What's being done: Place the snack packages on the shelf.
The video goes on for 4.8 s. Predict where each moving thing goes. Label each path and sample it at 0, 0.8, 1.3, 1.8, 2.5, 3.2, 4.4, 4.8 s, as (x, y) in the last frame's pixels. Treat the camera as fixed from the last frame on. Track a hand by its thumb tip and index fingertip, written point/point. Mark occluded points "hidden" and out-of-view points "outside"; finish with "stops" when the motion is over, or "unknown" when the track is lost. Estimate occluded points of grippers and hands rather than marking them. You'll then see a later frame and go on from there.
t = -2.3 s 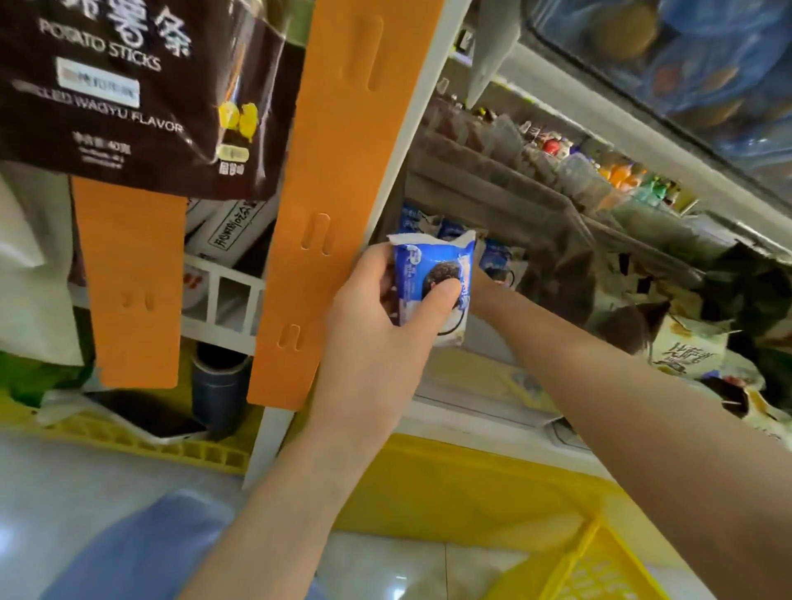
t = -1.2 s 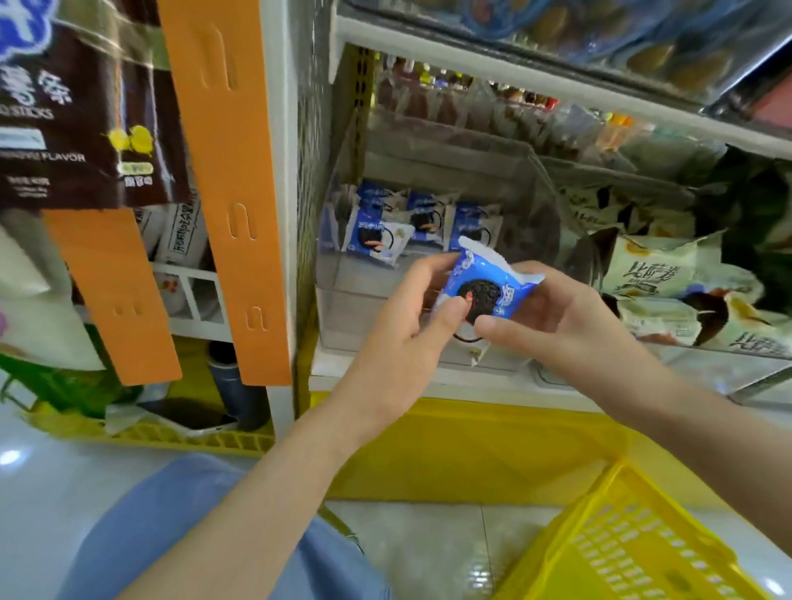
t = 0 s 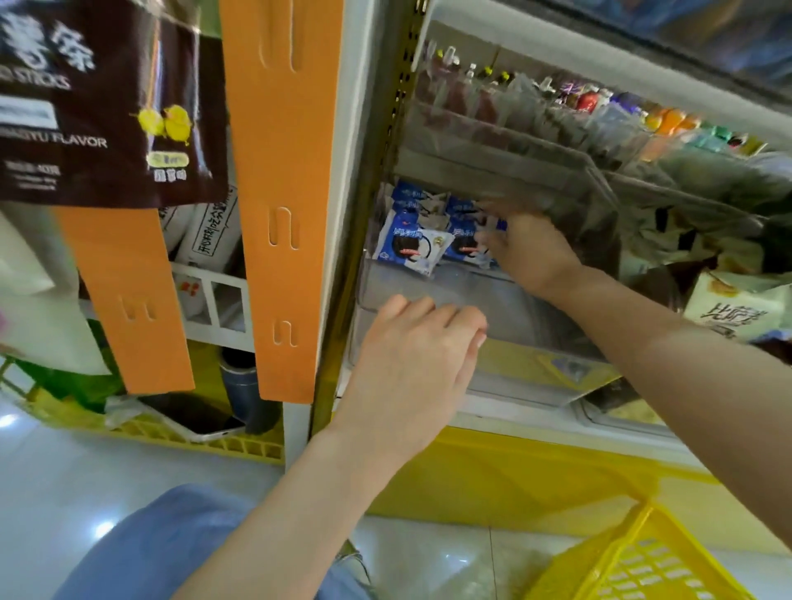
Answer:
blue Oreo snack packet: hidden hidden outside outside outside (645, 576) (483, 271) (463, 255)
blue Oreo snack packet: hidden hidden hidden outside outside outside (614, 281) (508, 248)
left hand: (475, 333)/(476, 334) outside outside outside outside (702, 586)/(708, 577) (523, 269)/(504, 225) (484, 244)/(466, 210)
right hand: (480, 229)/(485, 202) outside outside outside outside outside (610, 267)/(624, 259) (493, 248)/(496, 229)

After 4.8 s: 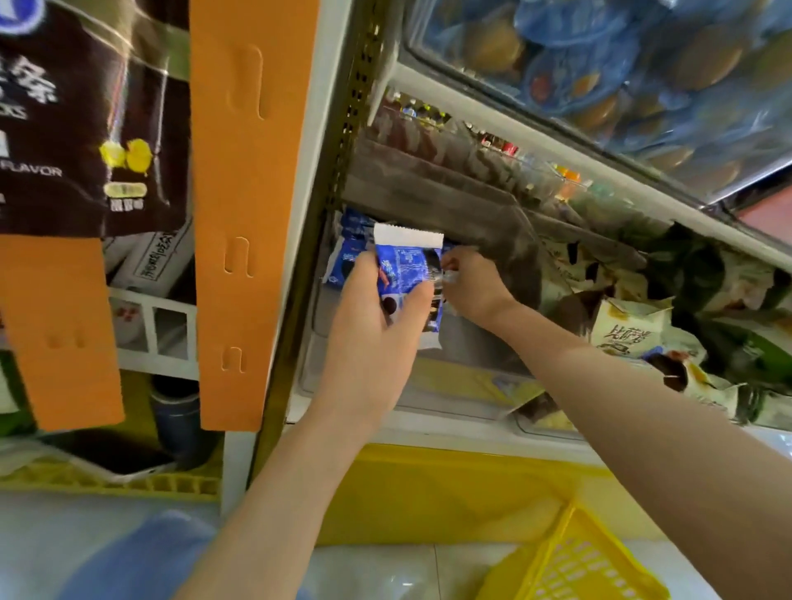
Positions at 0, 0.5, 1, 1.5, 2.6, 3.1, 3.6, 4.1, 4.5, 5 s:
blue Oreo snack packet: (410, 282) (435, 274) (496, 312) (458, 325) (417, 287) stops
blue Oreo snack packet: (448, 275) (406, 276) (360, 277) stops
left hand: (430, 276)/(413, 244) (441, 278)/(434, 238) (481, 326)/(484, 294) (508, 332)/(500, 308) (446, 351)/(449, 350) (446, 362)/(449, 336) (517, 473)/(528, 453) (531, 584)/(514, 568) (538, 583)/(541, 590) (547, 585)/(544, 561)

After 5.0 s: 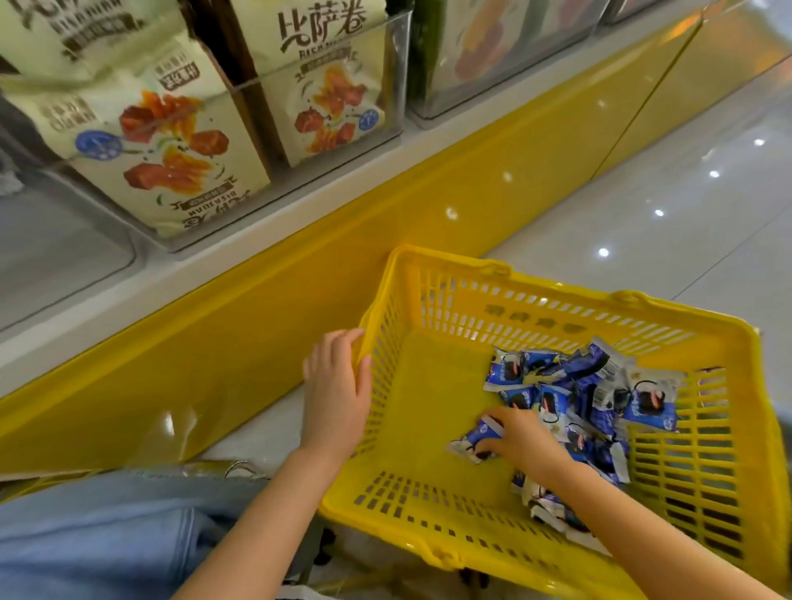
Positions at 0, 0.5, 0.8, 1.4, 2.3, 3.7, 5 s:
blue Oreo snack packet: (480, 439) (495, 436) (476, 426) (445, 426) (164, 369) hidden outside
blue Oreo snack packet: hidden hidden (545, 483) (534, 437) (251, 416) hidden outside
left hand: (368, 352)/(364, 331) (504, 445)/(494, 435) (483, 431)/(476, 425) (453, 423)/(443, 417) (222, 375)/(187, 352) outside outside
right hand: (474, 441)/(474, 413) (538, 399)/(529, 397) (555, 502)/(557, 482) (542, 428)/(530, 406) (266, 413)/(264, 373) outside outside

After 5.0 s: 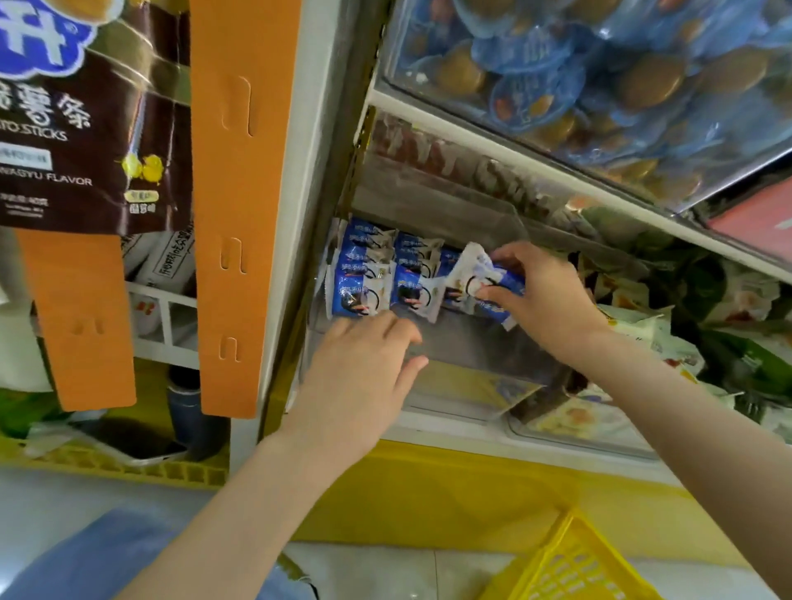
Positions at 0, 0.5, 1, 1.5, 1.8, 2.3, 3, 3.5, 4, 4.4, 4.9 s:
blue Oreo snack packet: (483, 285) (457, 302) (469, 305) stops
left hand: (433, 348)/(430, 325) (421, 351)/(418, 362) (424, 352)/(418, 329) (492, 482)/(496, 458) (527, 554)/(522, 528) (522, 571)/(520, 591) (536, 585)/(542, 557) outside outside outside outside
right hand: (475, 288)/(486, 256) (457, 299)/(456, 278) (472, 299)/(475, 270) (558, 493)/(560, 458) outside outside outside outside outside outside outside

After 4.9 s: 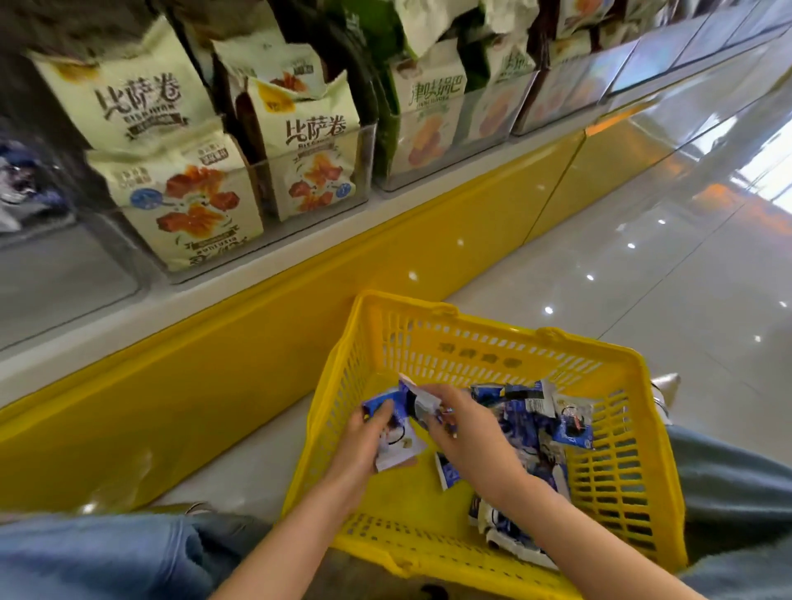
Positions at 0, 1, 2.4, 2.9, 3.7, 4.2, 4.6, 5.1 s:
blue Oreo snack packet: (391, 428) outside hidden hidden outside outside outside outside
blue Oreo snack packet: (423, 403) (39, 376) outside outside outside stops
left hand: (392, 401)/(396, 399) outside unknown
right hand: (422, 411)/(414, 383) (78, 371)/(96, 365) outside outside outside outside outside outside

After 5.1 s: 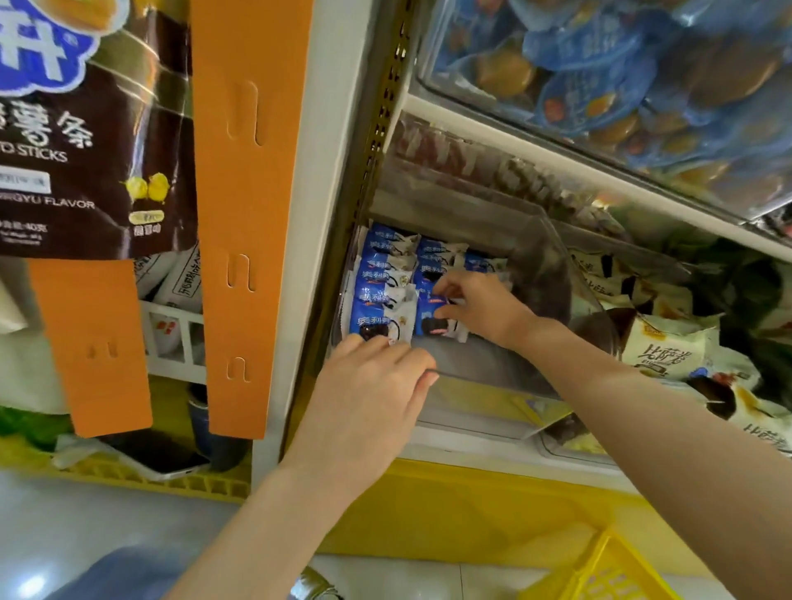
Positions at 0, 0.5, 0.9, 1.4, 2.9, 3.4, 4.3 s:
left hand: (437, 374)/(435, 376) (442, 384)/(455, 371) (571, 536)/(569, 504) outside/(560, 572) outside outside outside
right hand: (435, 311)/(432, 291) (486, 306)/(477, 296) (637, 546)/(603, 505) outside outside outside outside

